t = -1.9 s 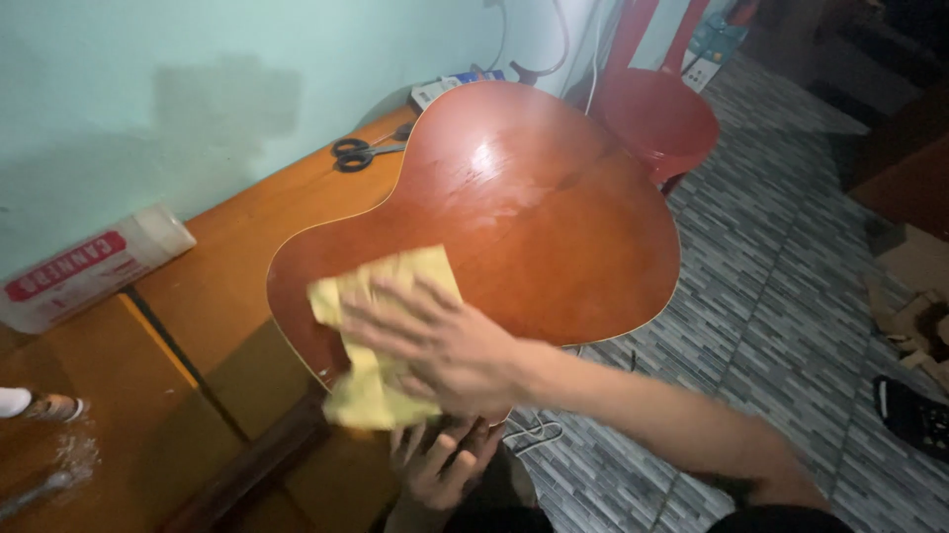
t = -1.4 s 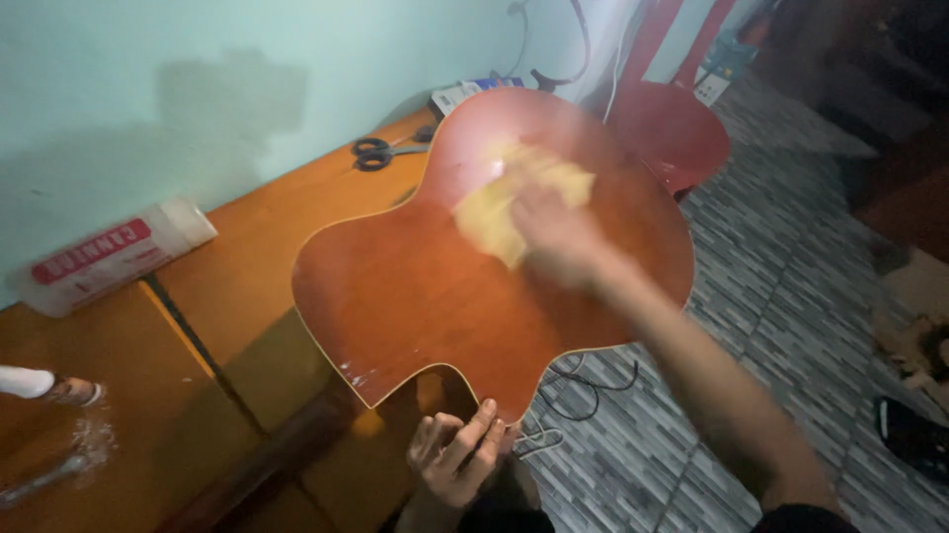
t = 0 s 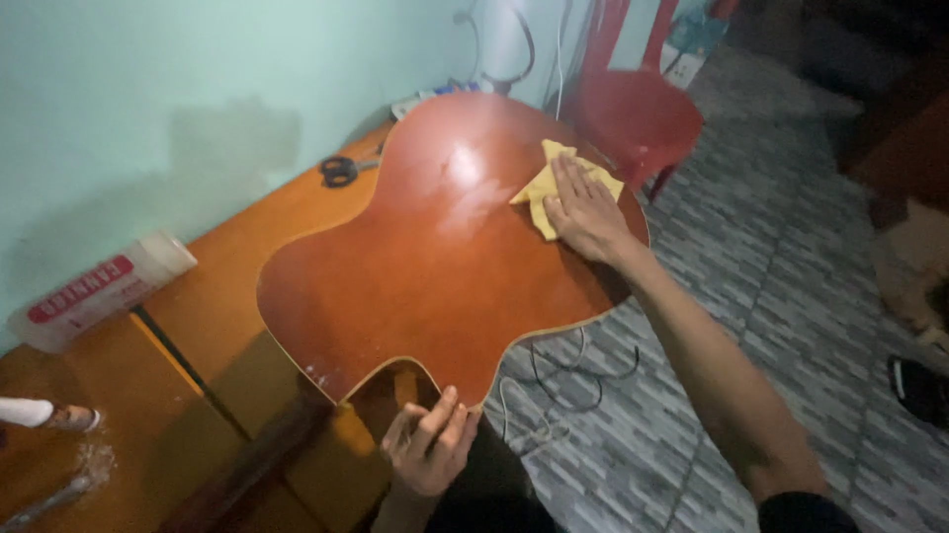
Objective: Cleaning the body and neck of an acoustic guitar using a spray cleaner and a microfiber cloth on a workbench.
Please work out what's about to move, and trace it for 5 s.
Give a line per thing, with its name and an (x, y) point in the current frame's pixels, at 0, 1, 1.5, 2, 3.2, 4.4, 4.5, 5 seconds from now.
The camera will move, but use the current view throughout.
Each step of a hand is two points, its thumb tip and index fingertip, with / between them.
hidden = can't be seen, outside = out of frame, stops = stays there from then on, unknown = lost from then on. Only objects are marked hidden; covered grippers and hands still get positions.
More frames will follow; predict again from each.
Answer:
yellow microfiber cloth: (564, 190) (540, 169) (516, 198) (522, 251) (385, 254) (390, 333) (407, 279) (381, 300)
brown acoustic guitar: (449, 255) (444, 252) (447, 250) (448, 253) (445, 249) (425, 265) stops
left hand: (479, 412)/(462, 413) (478, 408)/(462, 410) (479, 408)/(462, 411) (482, 410)/(464, 412) (479, 404)/(461, 412) (470, 414)/(445, 443) (474, 412)/(457, 422) (477, 412)/(454, 439)
right hand: (548, 197)/(556, 158) (515, 163)/(548, 138) (498, 174)/(506, 148) (512, 241)/(503, 200) (366, 267)/(334, 228) (376, 346)/(350, 305) (390, 284)/(364, 235) (367, 310)/(332, 271)

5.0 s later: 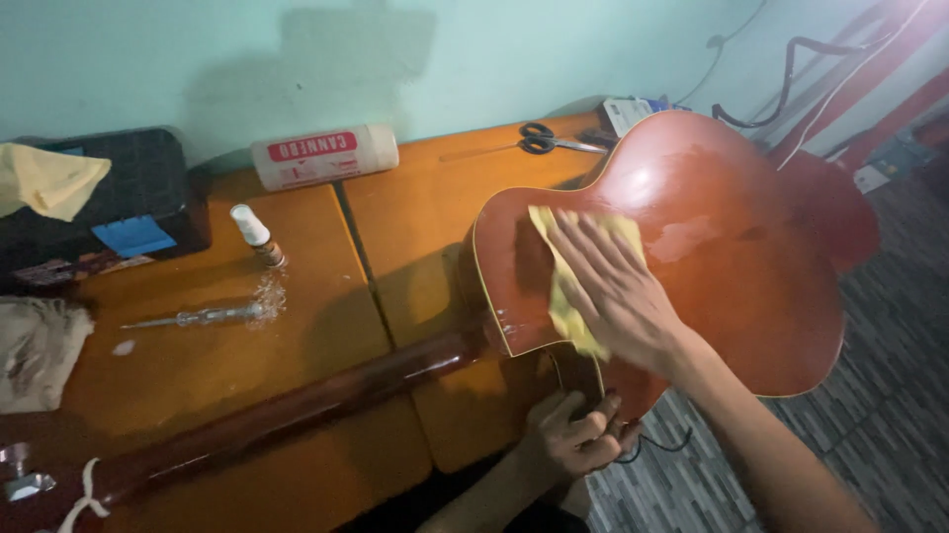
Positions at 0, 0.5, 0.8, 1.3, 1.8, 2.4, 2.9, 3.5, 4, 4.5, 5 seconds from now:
yellow microfiber cloth: (587, 278) (511, 262) (527, 241) (500, 291) (500, 270) (598, 303) (721, 218) (704, 215) (766, 234) (625, 270) (682, 174)
brown acoustic guitar: (655, 269) (658, 272) (663, 272) (663, 272) (657, 264) (657, 268) (645, 266) (654, 267) (659, 263) (655, 258) (625, 272)
left hand: (640, 427)/(602, 439) (636, 431)/(603, 439) (639, 423)/(607, 431) (637, 428)/(600, 441) (632, 431)/(604, 436) (627, 431)/(630, 430) (619, 424)/(599, 422) (629, 425)/(609, 425) (635, 430)/(611, 423) (632, 427)/(616, 417) (628, 401)/(609, 376)
right hand: (570, 281)/(551, 230) (488, 267)/(475, 211) (499, 239)/(491, 185) (473, 304)/(447, 248) (483, 274)/(463, 220) (580, 318)/(571, 270) (644, 240)/(718, 166) (692, 206)/(711, 170) (753, 216)/(759, 187) (614, 284)/(591, 239) (659, 163)/(658, 137)

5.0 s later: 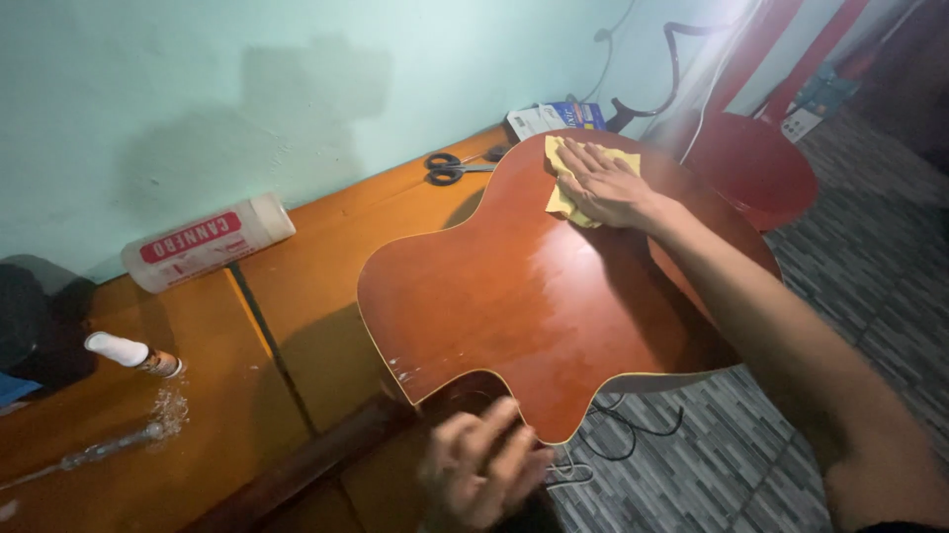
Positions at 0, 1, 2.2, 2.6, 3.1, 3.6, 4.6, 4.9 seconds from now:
yellow microfiber cloth: (589, 181) (525, 190) (504, 257) (655, 203) (617, 209) (491, 283) (649, 190) (461, 304)
brown acoustic guitar: (556, 289) (547, 284) (545, 280) (537, 295) (550, 284) (548, 280) (553, 269) (552, 269)
left hand: (550, 452)/(527, 429) (367, 259)/(383, 239) (352, 272)/(375, 252) (341, 285)/(363, 266) (356, 273)/(379, 255) (356, 273)/(374, 250) (352, 259)/(378, 239) (346, 254)/(386, 247)
right hand: (561, 176)/(559, 146) (506, 204)/(490, 169) (496, 277)/(487, 259) (625, 192)/(644, 165) (595, 207)/(610, 163) (465, 310)/(448, 258) (613, 190)/(636, 159) (437, 338)/(417, 276)

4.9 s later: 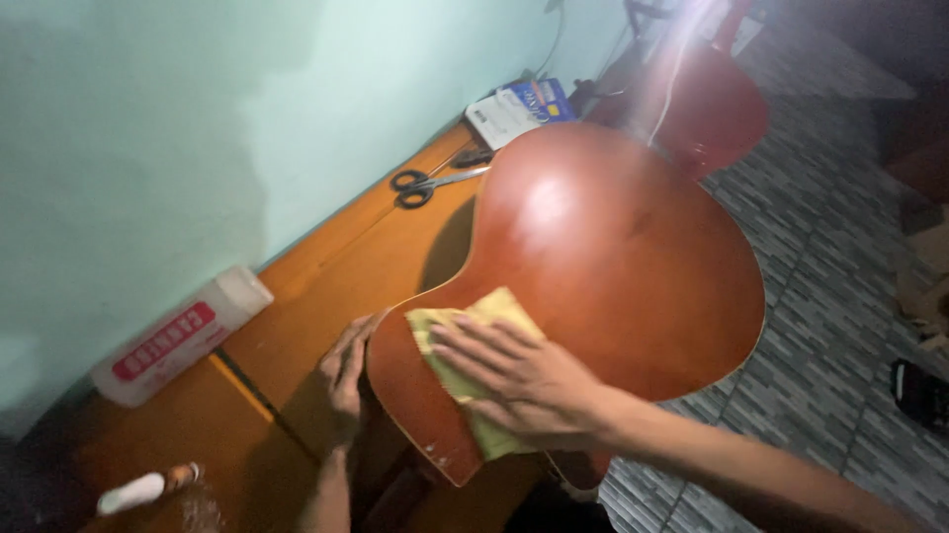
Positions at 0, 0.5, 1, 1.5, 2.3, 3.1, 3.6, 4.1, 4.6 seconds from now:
yellow microfiber cloth: (482, 367) (446, 411) (424, 409) (462, 387) (461, 387) (499, 378) (474, 267) (612, 184) (569, 298)
right hand: (466, 406)/(433, 348) (447, 457)/(391, 412) (415, 449)/(373, 403) (461, 411)/(413, 365) (444, 403)/(443, 370) (486, 401)/(484, 360) (481, 292)/(470, 271) (599, 204)/(592, 160) (597, 257)/(571, 262)

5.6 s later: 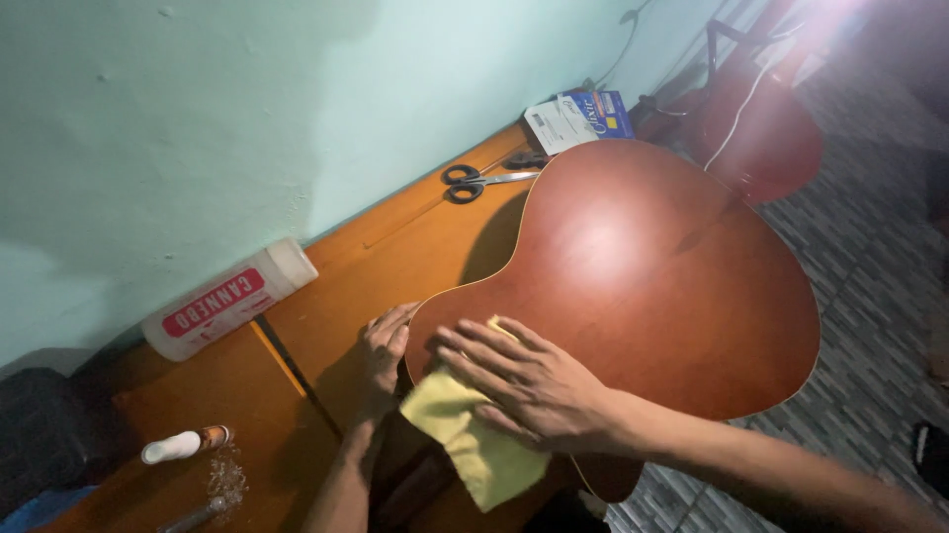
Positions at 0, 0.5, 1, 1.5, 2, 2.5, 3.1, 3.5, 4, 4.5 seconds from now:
yellow microfiber cloth: (477, 422) (603, 339) (500, 316) (553, 223) (473, 359) (470, 397) (453, 360) (432, 381) (481, 404) (549, 394)
right hand: (474, 399)/(453, 351) (596, 356)/(597, 299) (509, 335)/(485, 298) (546, 263)/(536, 222) (496, 397)/(449, 351) (468, 451)/(435, 415) (435, 405)/(426, 351) (429, 425)/(415, 371) (483, 451)/(438, 398) (555, 452)/(515, 402)

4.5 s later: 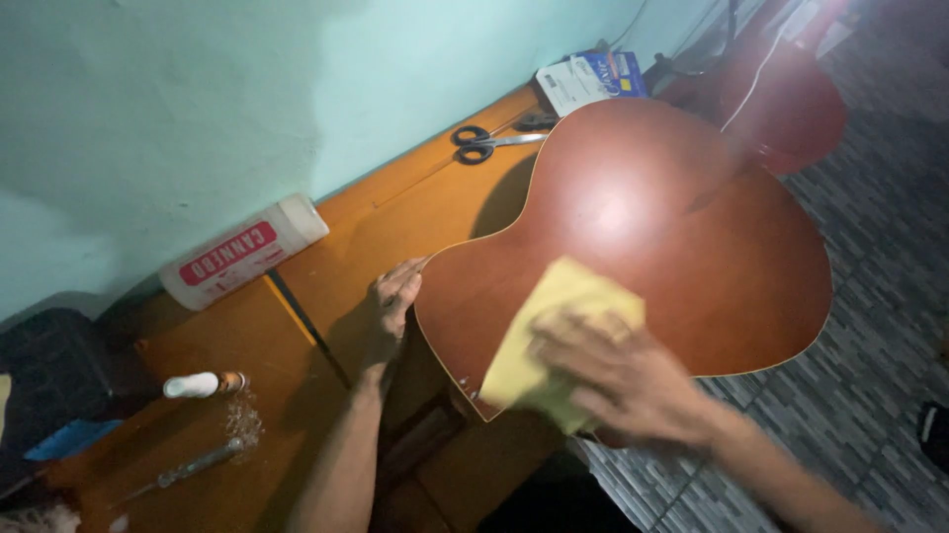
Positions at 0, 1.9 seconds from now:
yellow microfiber cloth: (560, 341) (522, 284)
right hand: (565, 396)/(527, 347) (525, 311)/(502, 268)

